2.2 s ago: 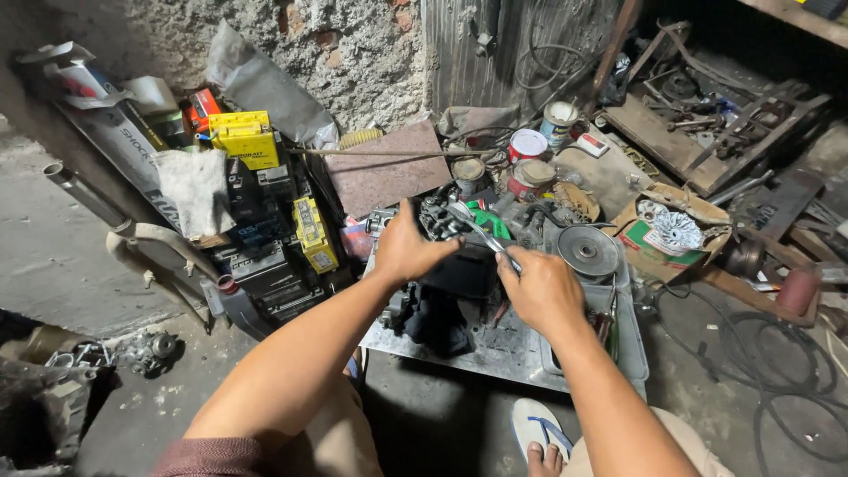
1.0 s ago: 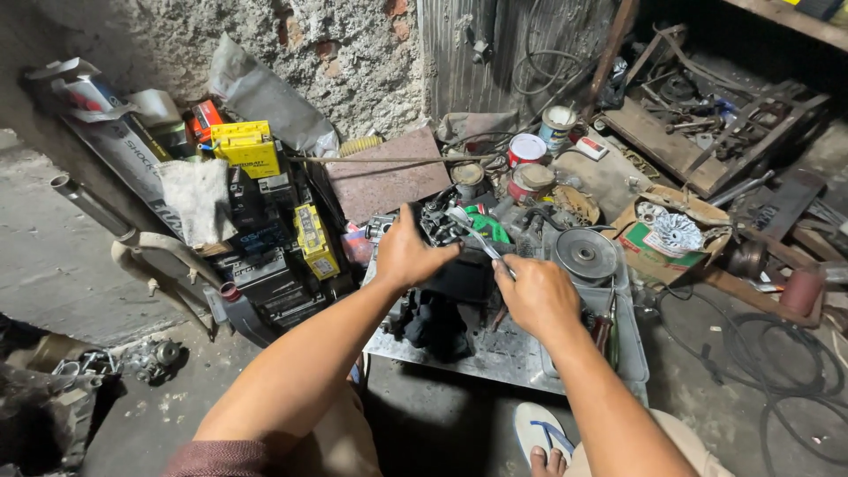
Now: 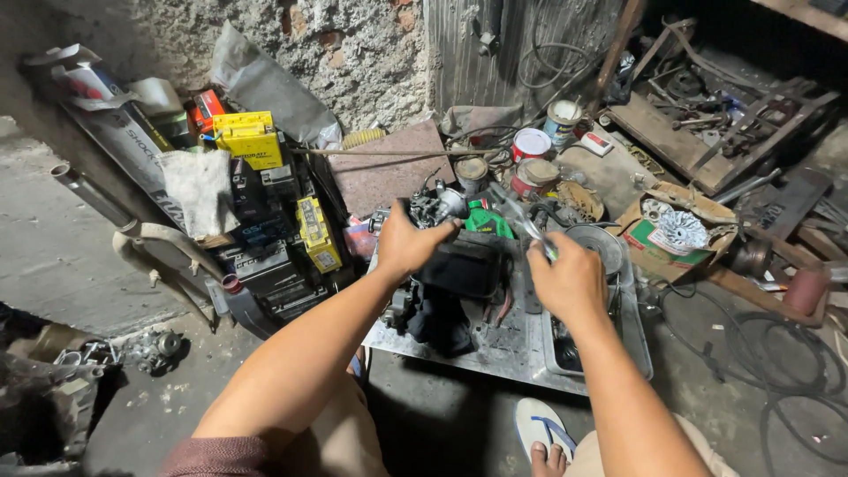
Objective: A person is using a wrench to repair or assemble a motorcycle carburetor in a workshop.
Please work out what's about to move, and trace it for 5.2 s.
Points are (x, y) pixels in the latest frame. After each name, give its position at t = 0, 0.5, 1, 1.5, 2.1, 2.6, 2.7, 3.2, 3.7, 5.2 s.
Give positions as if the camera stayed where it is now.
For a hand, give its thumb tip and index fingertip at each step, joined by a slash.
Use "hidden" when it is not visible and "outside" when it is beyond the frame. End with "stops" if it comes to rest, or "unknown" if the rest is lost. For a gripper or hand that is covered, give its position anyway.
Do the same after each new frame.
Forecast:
green and white toothbrush: (525, 223) (497, 282) (520, 253) (496, 227) (495, 224) (501, 223) (502, 223) (500, 237) stops
left hand: (453, 225)/(411, 211) (459, 226)/(417, 210) (458, 227)/(415, 211) (450, 219)/(414, 212) (452, 219)/(412, 212) (468, 231)/(416, 207) (464, 229)/(416, 208) (469, 239)/(424, 212) stops
right hand: (534, 249)/(539, 244) (510, 295)/(512, 279) (525, 265)/(527, 264) (517, 252)/(515, 239) (518, 251)/(516, 239) (522, 246)/(521, 237) (523, 247)/(524, 237) (515, 255)/(517, 246) stops

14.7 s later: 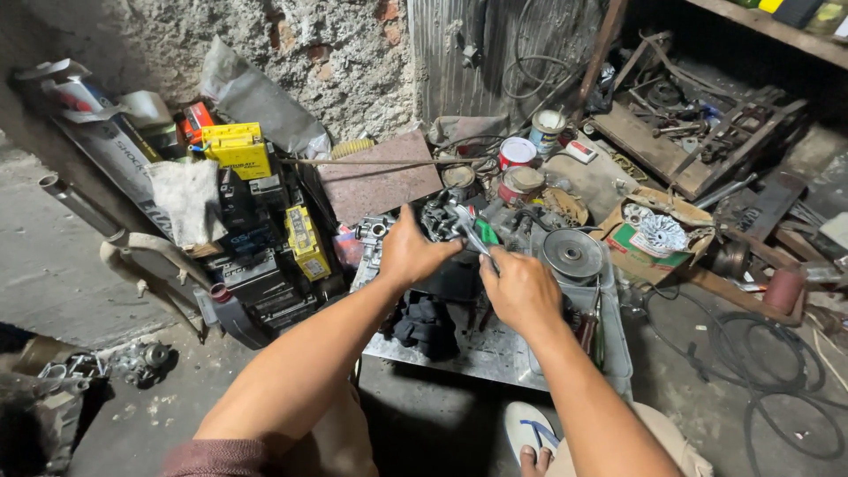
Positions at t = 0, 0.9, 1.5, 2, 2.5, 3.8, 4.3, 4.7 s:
metal motorcycle carburetor: (440, 223) (425, 212) (429, 217) (429, 218) (433, 220) (415, 208) stops
green and white toothbrush: (476, 238) (483, 223) (482, 235) (487, 230) (484, 233) (485, 232) (481, 225) (481, 225)
left hand: (464, 247)/(417, 219) (445, 228)/(403, 211) (448, 235)/(407, 211) (447, 242)/(408, 211) (456, 252)/(409, 212) (438, 228)/(393, 207) (438, 220)/(400, 211) (444, 221)/(403, 217)
right hand: (482, 263)/(488, 256) (503, 243)/(503, 232) (496, 251)/(501, 244) (506, 250)/(509, 243) (499, 254)/(504, 248) (504, 252)/(507, 242) stops

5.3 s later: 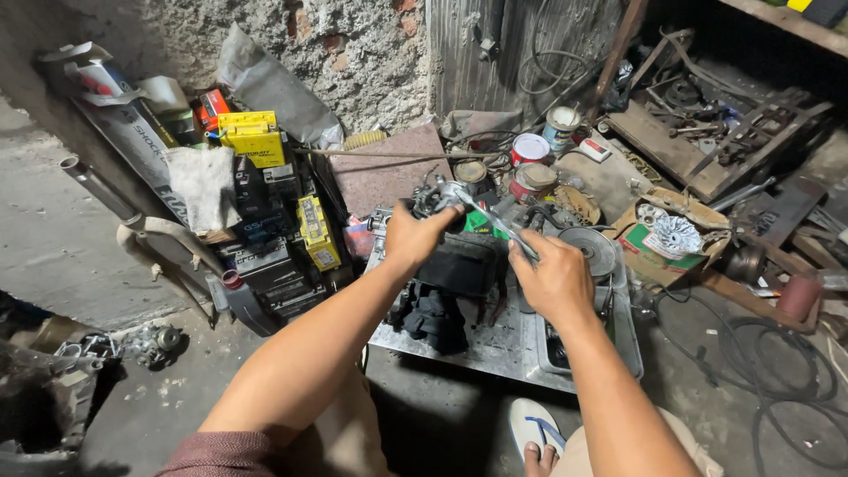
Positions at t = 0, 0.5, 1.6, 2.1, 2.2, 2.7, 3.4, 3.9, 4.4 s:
green and white toothbrush: (494, 220) (503, 223) (505, 225) (502, 218) (502, 214) (495, 210) (513, 235) (498, 281) (504, 267)
left hand: (455, 210)/(417, 209) (461, 217)/(416, 205) (473, 226)/(419, 206) (469, 220)/(422, 206) (465, 217)/(421, 206) (443, 193)/(422, 212) (443, 187)/(431, 212) (433, 187)/(422, 205) (414, 174)/(416, 195)
right hand: (513, 244)/(516, 235) (520, 252)/(525, 245) (520, 244)/(526, 237) (520, 241)/(526, 234) (521, 240)/(525, 231) (522, 240)/(527, 231) (519, 261)/(525, 258) (504, 292)/(515, 280) (511, 283)/(521, 272)

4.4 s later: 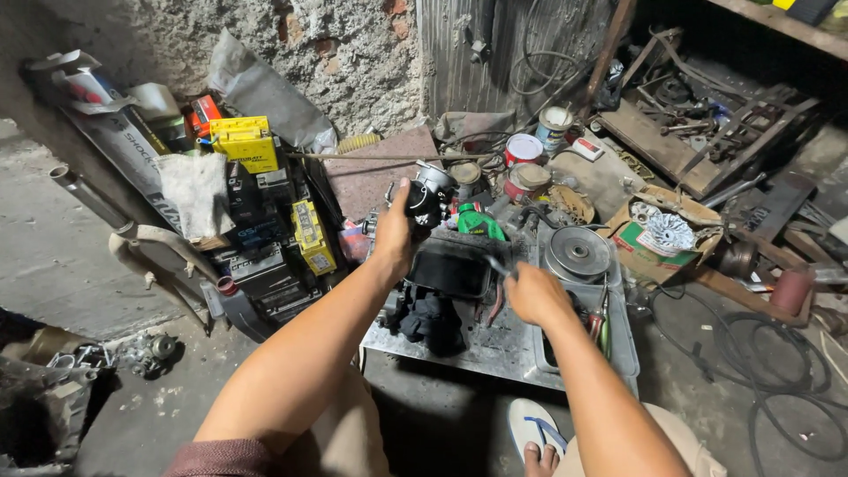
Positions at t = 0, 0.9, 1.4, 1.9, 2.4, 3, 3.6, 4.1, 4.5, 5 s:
green and white toothbrush: (500, 268) (487, 208) (485, 206) (483, 205) (481, 206) (488, 214) (491, 218) (490, 219) (482, 209) (492, 226)
left hand: (408, 176)/(410, 197) (439, 189)/(402, 191) (421, 186)/(403, 197) (413, 183)/(400, 203) (405, 190)/(407, 205) (405, 181)/(418, 197) (400, 184)/(414, 200) (401, 183)/(418, 200) (406, 180)/(420, 196) (409, 182)/(404, 203)
right hand: (507, 283)/(517, 272) (512, 240)/(511, 235) (514, 239)/(512, 231) (516, 236)/(515, 229) (514, 239)/(515, 230) (517, 241)/(519, 234) (515, 241)/(518, 235) (515, 243)/(518, 236) (515, 241)/(518, 236) (507, 242)/(504, 240)

